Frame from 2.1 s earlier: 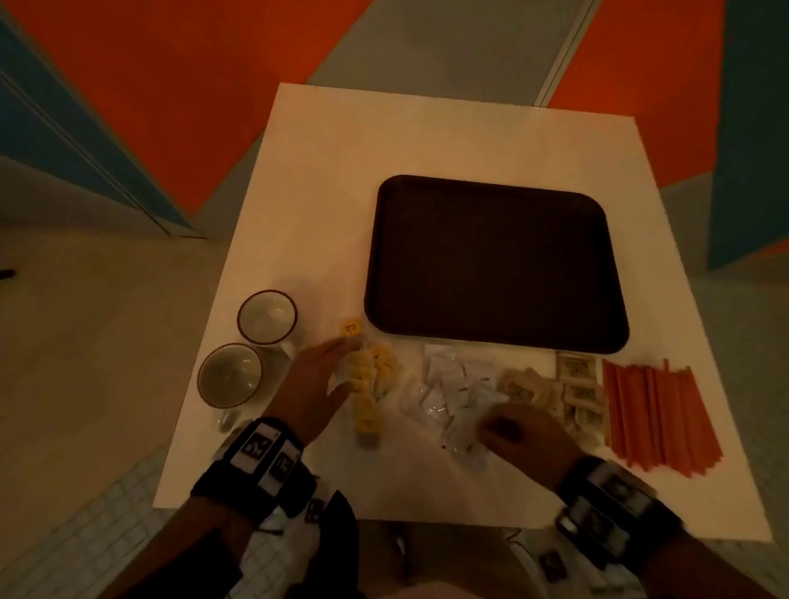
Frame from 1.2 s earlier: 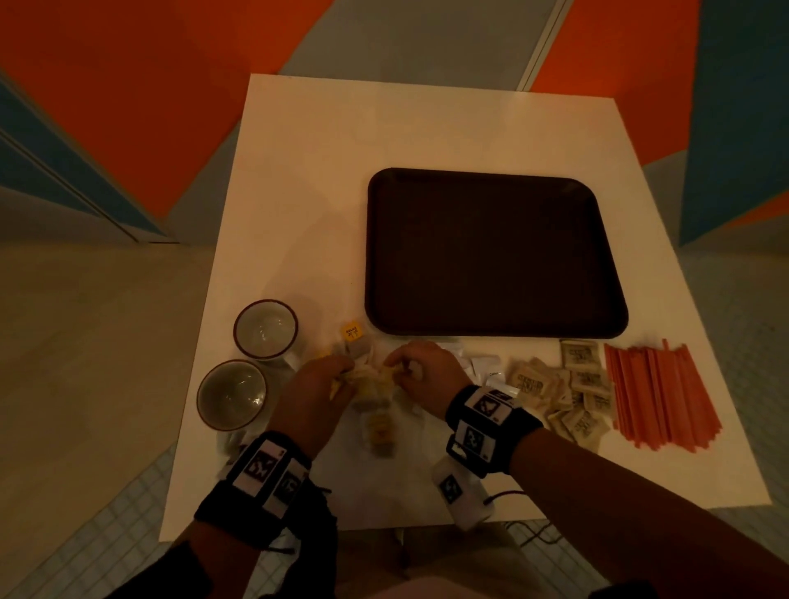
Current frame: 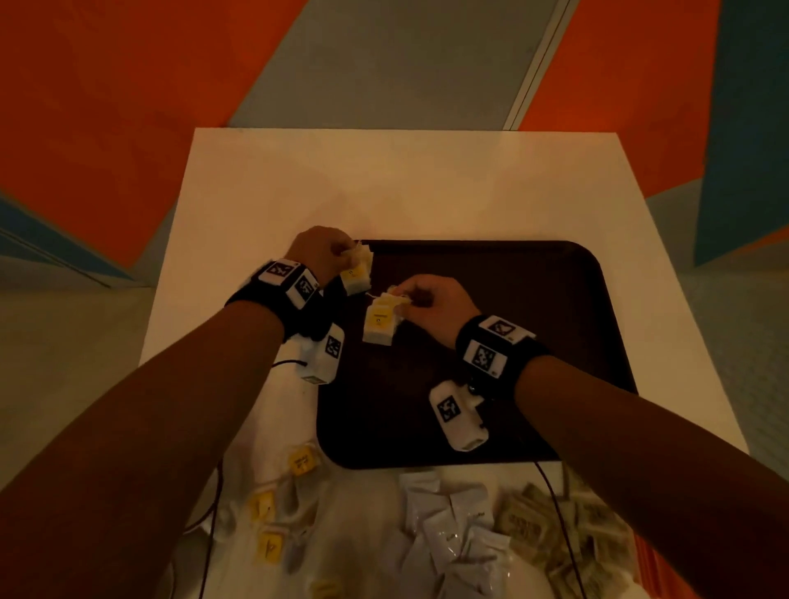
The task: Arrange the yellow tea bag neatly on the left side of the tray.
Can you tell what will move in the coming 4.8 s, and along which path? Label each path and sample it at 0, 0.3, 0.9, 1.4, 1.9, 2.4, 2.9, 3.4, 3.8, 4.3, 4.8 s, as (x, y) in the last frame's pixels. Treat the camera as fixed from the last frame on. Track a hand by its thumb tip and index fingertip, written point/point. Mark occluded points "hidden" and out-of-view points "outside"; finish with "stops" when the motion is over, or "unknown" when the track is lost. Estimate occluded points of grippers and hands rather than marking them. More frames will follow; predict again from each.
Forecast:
bunch of yellow tea bags: (382, 319) (366, 313) (357, 312) (352, 321) (352, 332) (351, 331) (351, 331) (351, 331) (351, 331) (349, 329) (343, 325)
left hand: (356, 255)/(351, 247) (339, 285)/(341, 273) (341, 309)/(341, 308) (337, 312)/(333, 312) (337, 326)/(329, 307) (332, 298)/(335, 284) (328, 287)/(338, 271) (329, 273)/(338, 259) (325, 298)/(336, 282) (326, 323)/(335, 301) (320, 344)/(334, 325)
right hand: (397, 306)/(392, 295) (379, 299)/(376, 292) (389, 302)/(378, 283) (372, 314)/(370, 300) (376, 320)/(366, 307) (393, 299)/(366, 283) (385, 287)/(361, 260) (379, 280)/(364, 255) (377, 304)/(359, 283) (373, 314)/(357, 303) (360, 342)/(353, 330)

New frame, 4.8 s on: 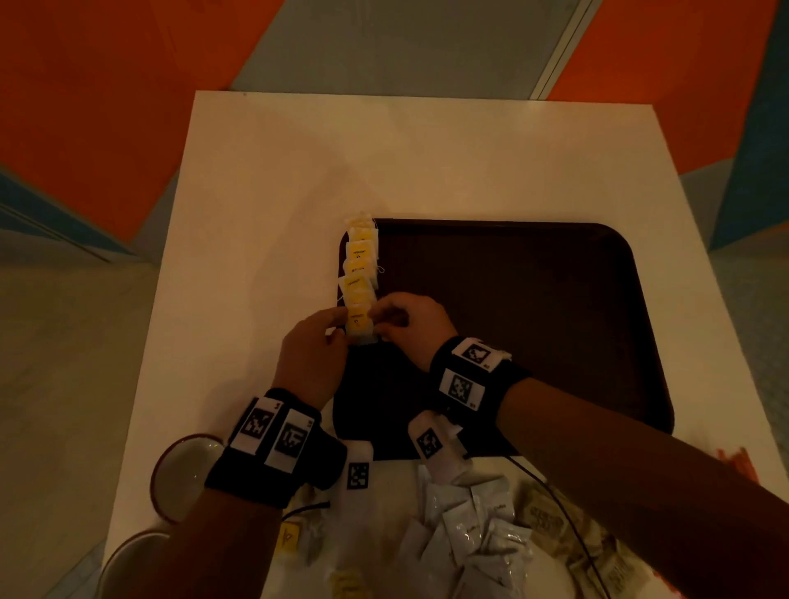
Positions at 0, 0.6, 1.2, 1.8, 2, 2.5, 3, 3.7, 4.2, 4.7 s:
small stack of yellow tea bags: (349, 584) (349, 584) (349, 584) (349, 584) (349, 584) (349, 584) (349, 584) (337, 587) (362, 359) (368, 341)
yellow tea bag: hidden hidden hidden hidden hidden hidden (328, 513) (403, 543) (402, 405) (377, 399)
left hand: (335, 330)/(350, 310) (339, 298)/(349, 275) (333, 273)/(350, 247) (341, 252)/(353, 230) (320, 277)/(325, 252) (311, 333)/(325, 306) (323, 572)/(325, 549) (331, 580)/(336, 598) (357, 357)/(352, 350) (357, 335)/(358, 314)
right hand: (378, 329)/(370, 315) (389, 315)/(370, 280) (381, 290)/(372, 258) (371, 266)/(362, 234) (396, 290)/(387, 262) (396, 341)/(390, 326) (356, 501)/(322, 475) (410, 540)/(383, 512) (402, 398)/(392, 362) (374, 397)/(375, 390)

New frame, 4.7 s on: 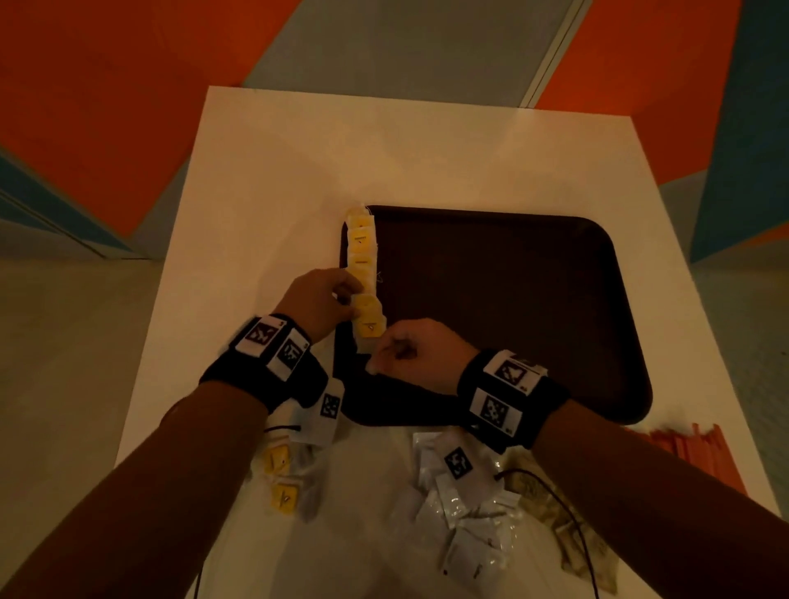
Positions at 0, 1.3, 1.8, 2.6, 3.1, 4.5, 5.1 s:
yellow tea bag: (376, 363) (363, 354) (359, 355) (362, 357) (362, 343) stops
yellow tea bag: (320, 419) (320, 419) (320, 419) (320, 419) (320, 419) (283, 481) (305, 517)
yellow tea bag: (286, 497) (286, 497) (286, 497) (286, 497) hidden (288, 534) (293, 529)
left hand: (357, 309)/(359, 290) (347, 334)/(345, 314) (343, 347)/(347, 329) (350, 342)/(346, 327) (315, 439)/(323, 421) (288, 529)/(291, 529) (292, 531)/(303, 510)
right hand: (373, 362)/(374, 358) (377, 352)/(377, 337) (371, 340)/(370, 305) (371, 351)/(378, 334) (354, 395)/(341, 377) (280, 479)/(283, 467) (293, 500)/(288, 482)

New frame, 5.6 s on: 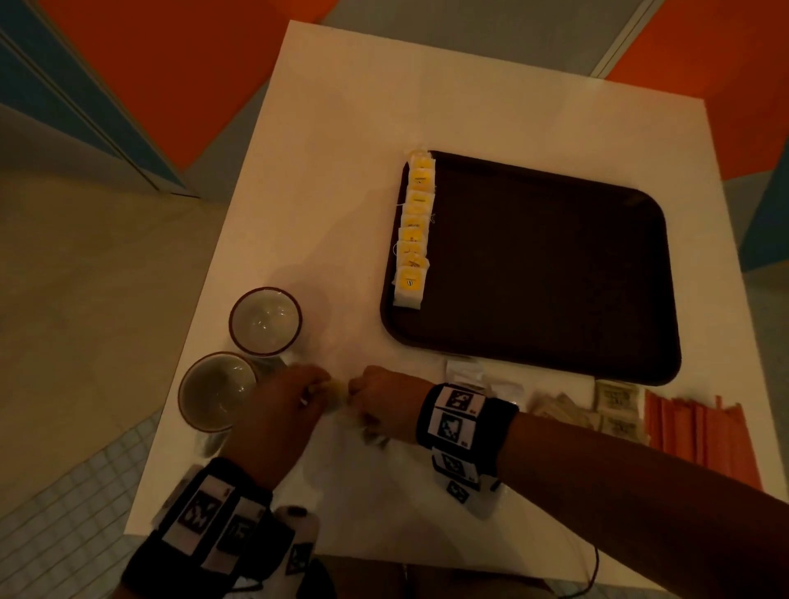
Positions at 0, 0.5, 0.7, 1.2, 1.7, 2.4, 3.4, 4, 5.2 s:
yellow tea bag: (367, 422) (403, 397) (422, 331) (418, 324) (409, 310) stops
yellow tea bag: (330, 390) (414, 281) (417, 276) (412, 280) stops
yellow tea bag: (333, 396) (411, 302) (415, 294) (419, 306) (413, 295) hidden hidden hidden (410, 290)
left hand: (332, 388)/(337, 391) (411, 297)/(409, 293) (403, 284)/(416, 265) (409, 319)/(409, 299) (404, 300)/(401, 286) (400, 306)/(397, 288) (393, 283)/(389, 271) (400, 247)/(398, 215) (424, 178)/(402, 146)
right hand: (366, 423)/(362, 420) (392, 405)/(403, 392) (422, 329)/(421, 318) (429, 322)/(443, 304) (420, 308)/(425, 307) (426, 300)/(421, 288) (421, 297)/(430, 277) (413, 265)/(424, 237) (426, 209)/(436, 173)

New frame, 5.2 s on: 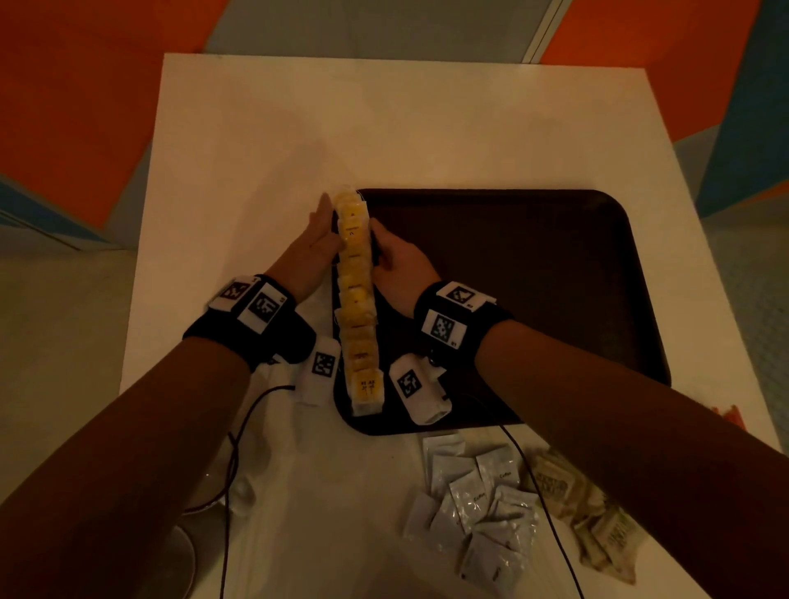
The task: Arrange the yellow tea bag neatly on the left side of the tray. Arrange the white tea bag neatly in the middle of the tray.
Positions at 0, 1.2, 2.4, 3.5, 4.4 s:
bunch of white tea bags: (475, 504) (475, 504) (455, 485) (489, 424) (482, 412)
left hand: (354, 233)/(323, 194) (317, 313)/(326, 293) (447, 530)/(429, 502) (472, 445)/(471, 452) (516, 459)/(504, 428)
right hand: (365, 265)/(369, 218) (396, 331)/(387, 287) (491, 535)/(478, 447) (528, 485)/(539, 431) (506, 467)/(508, 424)

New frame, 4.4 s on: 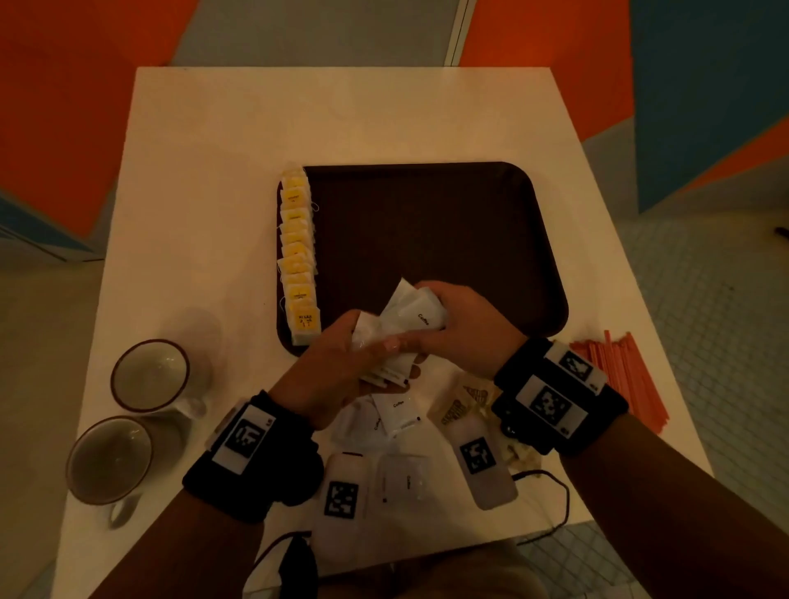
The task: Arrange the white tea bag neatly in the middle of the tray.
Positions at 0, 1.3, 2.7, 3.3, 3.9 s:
bunch of white tea bags: (398, 331) (385, 322) (311, 408) (316, 403) (352, 383)
white tea bag: (396, 411) (396, 411) (396, 411) (392, 399) (358, 368)
left hand: (398, 334)/(398, 322) (391, 295)/(407, 283) (336, 400)/(342, 383) (347, 414)/(343, 376) (343, 338)/(382, 349)
right hand: (390, 339)/(395, 311) (381, 341)/(375, 276) (409, 436)/(407, 429) (395, 414)/(382, 369) (357, 367)/(351, 348)

